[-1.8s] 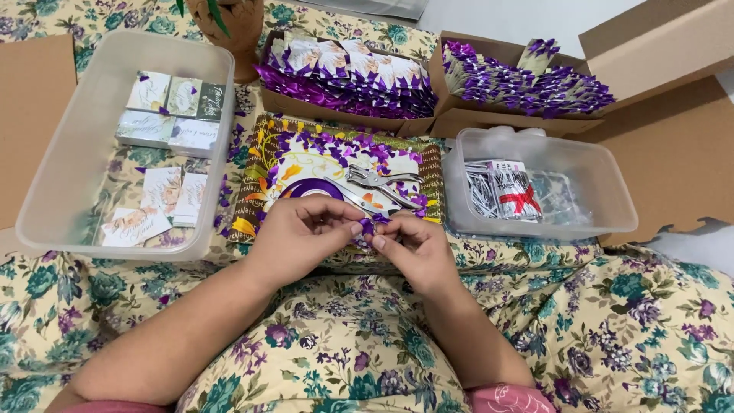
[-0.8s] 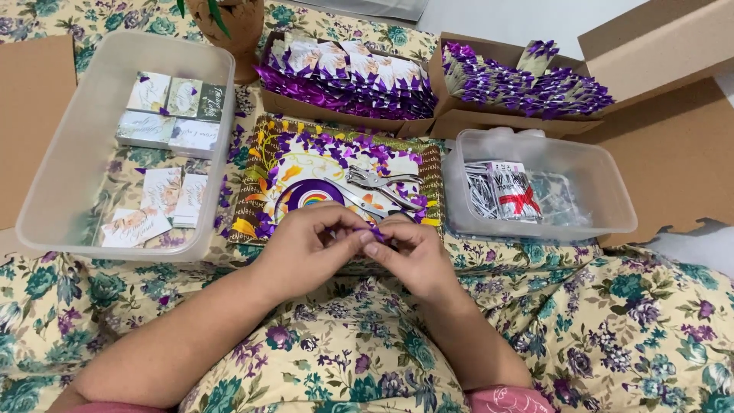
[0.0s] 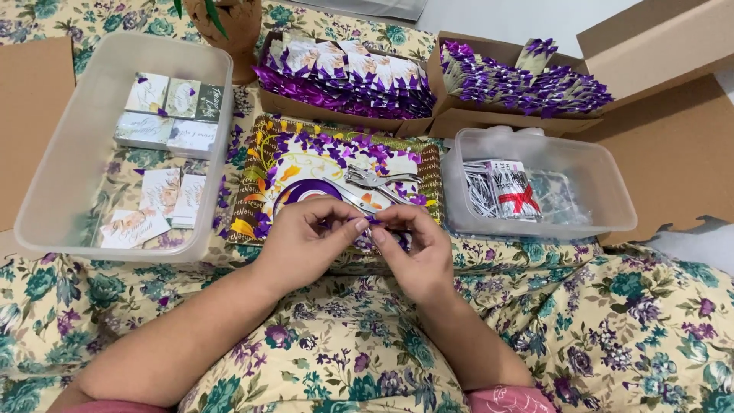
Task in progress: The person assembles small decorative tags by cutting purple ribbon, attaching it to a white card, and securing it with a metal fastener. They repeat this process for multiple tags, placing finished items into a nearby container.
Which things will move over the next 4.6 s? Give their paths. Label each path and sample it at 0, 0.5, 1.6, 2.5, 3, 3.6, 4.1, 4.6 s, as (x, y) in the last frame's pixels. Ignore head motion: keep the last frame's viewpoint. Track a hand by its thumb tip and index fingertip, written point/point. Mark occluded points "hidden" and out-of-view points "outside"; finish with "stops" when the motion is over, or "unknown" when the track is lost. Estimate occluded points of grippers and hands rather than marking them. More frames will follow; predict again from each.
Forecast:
small purple ribbon bow with twist tie: (369, 226) (369, 219) (366, 220) (380, 238) (377, 232) (370, 224) stops
left hand: (357, 227)/(361, 223) (362, 222)/(364, 221) (357, 216)/(362, 214) (363, 247)/(372, 245) (362, 224)/(369, 217) (361, 223)/(366, 219) (357, 220)/(360, 214) (363, 217)/(370, 217)
right hand: (374, 230)/(377, 217) (367, 230)/(367, 229) (367, 230)/(366, 227) (385, 226)/(380, 218) (373, 236)/(369, 230) (365, 237)/(367, 237) (371, 224)/(376, 214) (368, 225)/(366, 223)

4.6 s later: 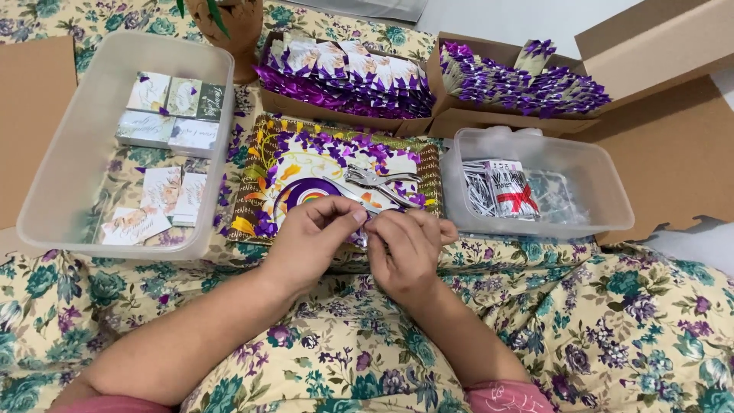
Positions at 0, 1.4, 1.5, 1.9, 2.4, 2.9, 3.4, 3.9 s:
left hand: (362, 217)/(369, 216) (361, 226)/(367, 219) (360, 224)/(365, 215) (356, 224)/(363, 220) (360, 220)/(367, 223) (356, 219)/(362, 224) (299, 185)/(309, 167) (177, 225)/(184, 186)
right hand: (367, 224)/(365, 223) (374, 232)/(373, 227) (371, 232)/(371, 228) (379, 230)/(374, 225) (369, 227)/(372, 228) (359, 241)/(364, 247) (361, 239)/(362, 247) (370, 226)/(373, 229)

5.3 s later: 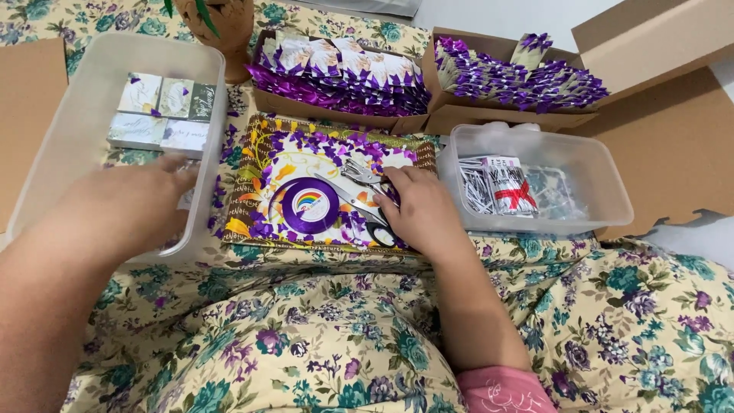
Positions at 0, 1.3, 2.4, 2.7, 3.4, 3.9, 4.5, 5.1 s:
white printed card: hidden (321, 220) (319, 177) (322, 182) (326, 186) (305, 183) (323, 180) (344, 199)
metal hole punch: (372, 178) (390, 174) (365, 207) (364, 209) (366, 210) (373, 189) (361, 180) (361, 180)
left hand: (175, 216)/(193, 172) (299, 252)/(337, 203) (319, 185)/(311, 162) (327, 193)/(320, 173) (328, 198)/(322, 183) (310, 188)/(305, 164) (328, 183)/(326, 160) (341, 201)/(339, 186)
right hand: (381, 197)/(388, 169) (388, 187)/(404, 176) (381, 212)/(382, 200) (375, 211)/(381, 201) (377, 209)/(386, 203) (379, 198)/(384, 169) (352, 225)/(352, 212) (375, 190)/(382, 184)

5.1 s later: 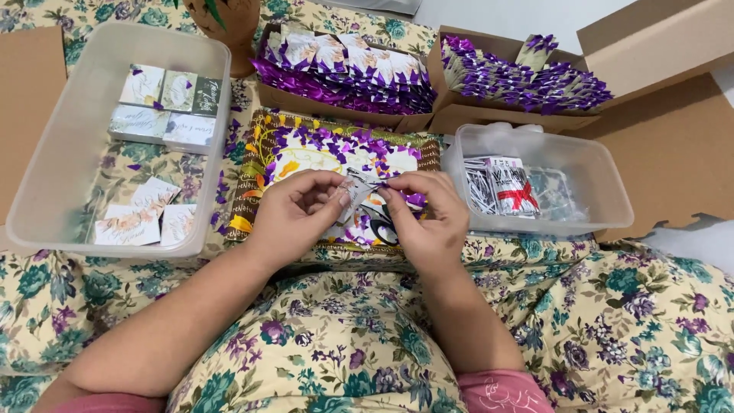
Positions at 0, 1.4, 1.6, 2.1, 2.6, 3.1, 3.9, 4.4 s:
small purple ribbon bow with twist tie: (376, 187) (356, 200) (356, 202) (353, 204) (354, 202) (354, 204) (352, 205) (364, 219)
white printed card: (351, 197) (347, 218) (347, 217) (346, 227) (347, 227) (346, 230) (345, 230) (349, 236)
left hand: (347, 200)/(345, 185) (343, 200)/(343, 198) (341, 200)/(342, 197) (344, 206)/(345, 205) (344, 204)/(345, 205) (345, 207)/(344, 208) (343, 207)/(344, 205) (349, 216)/(350, 213)
right hand: (382, 189)/(389, 183) (378, 198)/(362, 187) (378, 201)/(363, 182) (359, 208)/(374, 171) (364, 206)/(359, 199) (360, 204)/(361, 192) (359, 207)/(359, 202) (374, 205)/(368, 199)

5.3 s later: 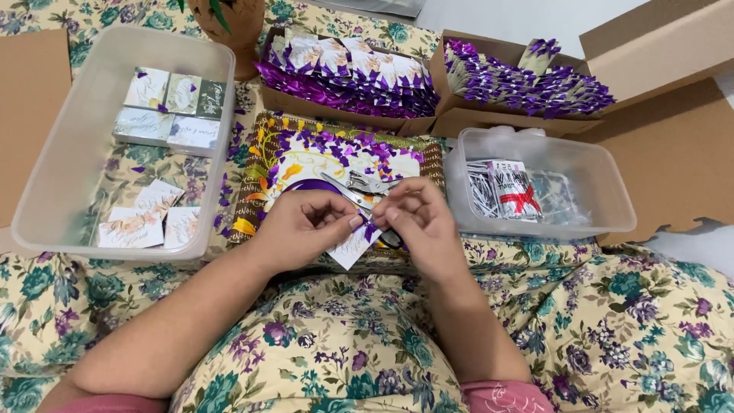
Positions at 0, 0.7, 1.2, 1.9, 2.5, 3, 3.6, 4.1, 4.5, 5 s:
small purple ribbon bow with twist tie: (369, 227) (368, 224) (366, 219) (363, 216) (365, 219) (365, 216) (368, 220) (371, 214) (369, 212) hidden
white printed card: (353, 244) (353, 243) (353, 242) (350, 239) (351, 239) (351, 240) (355, 232) (358, 227) (356, 225) hidden
left hand: (353, 225)/(355, 223) (353, 223)/(356, 224) (351, 221)/(352, 222) (351, 216)/(352, 214) (351, 221)/(353, 219) (351, 222)/(354, 222) (353, 222)/(357, 189) (356, 226)/(358, 178) (348, 214)/(352, 168) (344, 202)/(356, 175)
right hand: (388, 210)/(397, 194) (380, 213)/(385, 191) (371, 219)/(385, 197) (369, 223)/(368, 213) (371, 227)/(372, 217) (368, 222)/(370, 218) (395, 206)/(380, 206) (379, 219)/(377, 221) (383, 216)/(362, 217) (434, 80)/(435, 73)

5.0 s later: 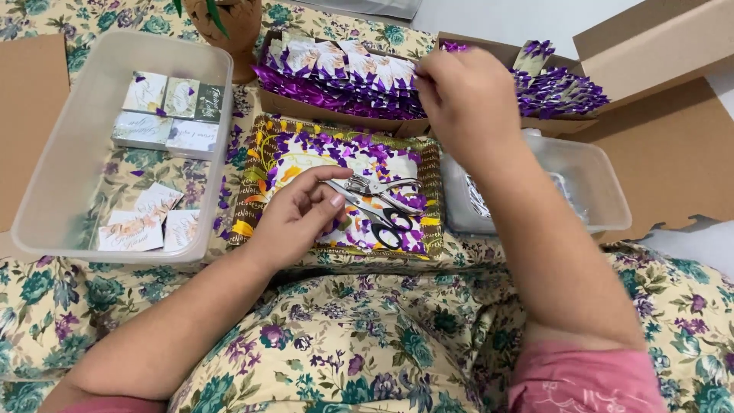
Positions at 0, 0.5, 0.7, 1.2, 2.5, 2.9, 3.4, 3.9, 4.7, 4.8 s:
purple ribbon spool: (305, 187) (305, 187) (305, 187) (305, 187) (365, 182) (342, 189) (312, 193) stops
left hand: (337, 202)/(348, 175) (339, 209)/(351, 183) (340, 210)/(352, 184) (285, 183)/(307, 156) (329, 188)/(338, 198) (328, 193)/(334, 210) (343, 212)/(351, 195) (327, 207)/(328, 159) (356, 238)/(360, 223) (352, 229)/(362, 227)
right hand: (423, 78)/(424, 71) (358, 76)/(360, 72) (359, 86)/(360, 79) (356, 154)/(349, 148) (366, 207)/(372, 178) (355, 216)/(329, 172) (360, 184)/(342, 183) (365, 209)/(367, 195) (365, 192)/(379, 181) (365, 195)/(377, 183)

